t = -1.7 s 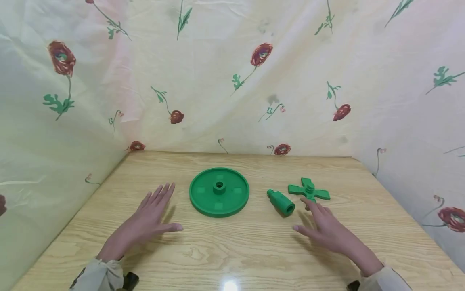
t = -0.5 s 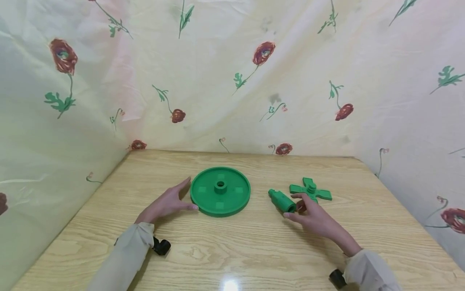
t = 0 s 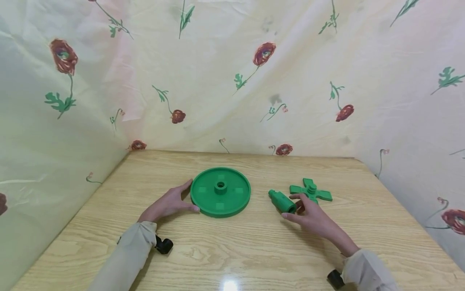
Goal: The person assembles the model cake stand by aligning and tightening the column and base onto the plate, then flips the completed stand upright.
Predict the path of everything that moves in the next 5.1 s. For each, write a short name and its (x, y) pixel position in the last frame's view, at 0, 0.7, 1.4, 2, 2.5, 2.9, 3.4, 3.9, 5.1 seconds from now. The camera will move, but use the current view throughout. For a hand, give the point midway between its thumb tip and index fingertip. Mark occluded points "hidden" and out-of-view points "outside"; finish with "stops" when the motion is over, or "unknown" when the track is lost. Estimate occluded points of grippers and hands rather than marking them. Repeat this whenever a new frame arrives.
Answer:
green cylindrical column: (282, 202) (282, 202) (282, 196) (267, 188) (255, 178) (245, 175) (234, 175) (227, 176) (221, 178)
right hand: (294, 206) (293, 206) (296, 196) (280, 184) (267, 173) (256, 170) (245, 169) (238, 169) (226, 170)

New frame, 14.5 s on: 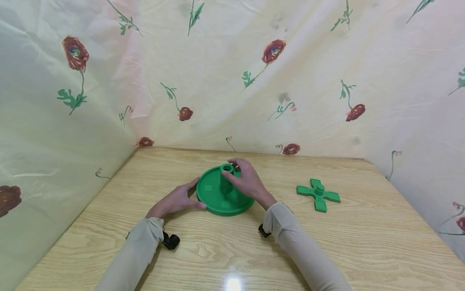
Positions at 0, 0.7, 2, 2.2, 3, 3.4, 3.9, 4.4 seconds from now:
right hand: (233, 168) (233, 169) (245, 169) (252, 170) (290, 175) (308, 175) (326, 178) (338, 187)

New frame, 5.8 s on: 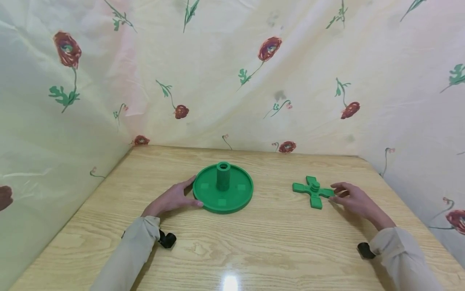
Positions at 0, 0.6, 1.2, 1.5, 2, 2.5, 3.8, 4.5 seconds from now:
green cross-shaped base: (314, 190) (313, 190) (310, 188) (308, 185) (298, 179) (288, 178) (265, 171) (256, 164)
right hand: (339, 193) (335, 195) (334, 192) (333, 189) (324, 184) (314, 182) (290, 176) (282, 171)

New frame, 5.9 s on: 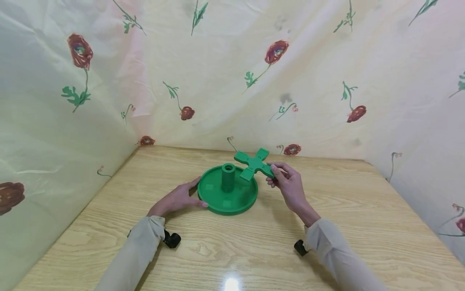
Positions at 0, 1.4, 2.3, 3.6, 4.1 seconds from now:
green cross-shaped base: (255, 164) (231, 160) (229, 163) stops
right hand: (277, 165) (252, 163) (250, 169) (246, 177) (252, 171)

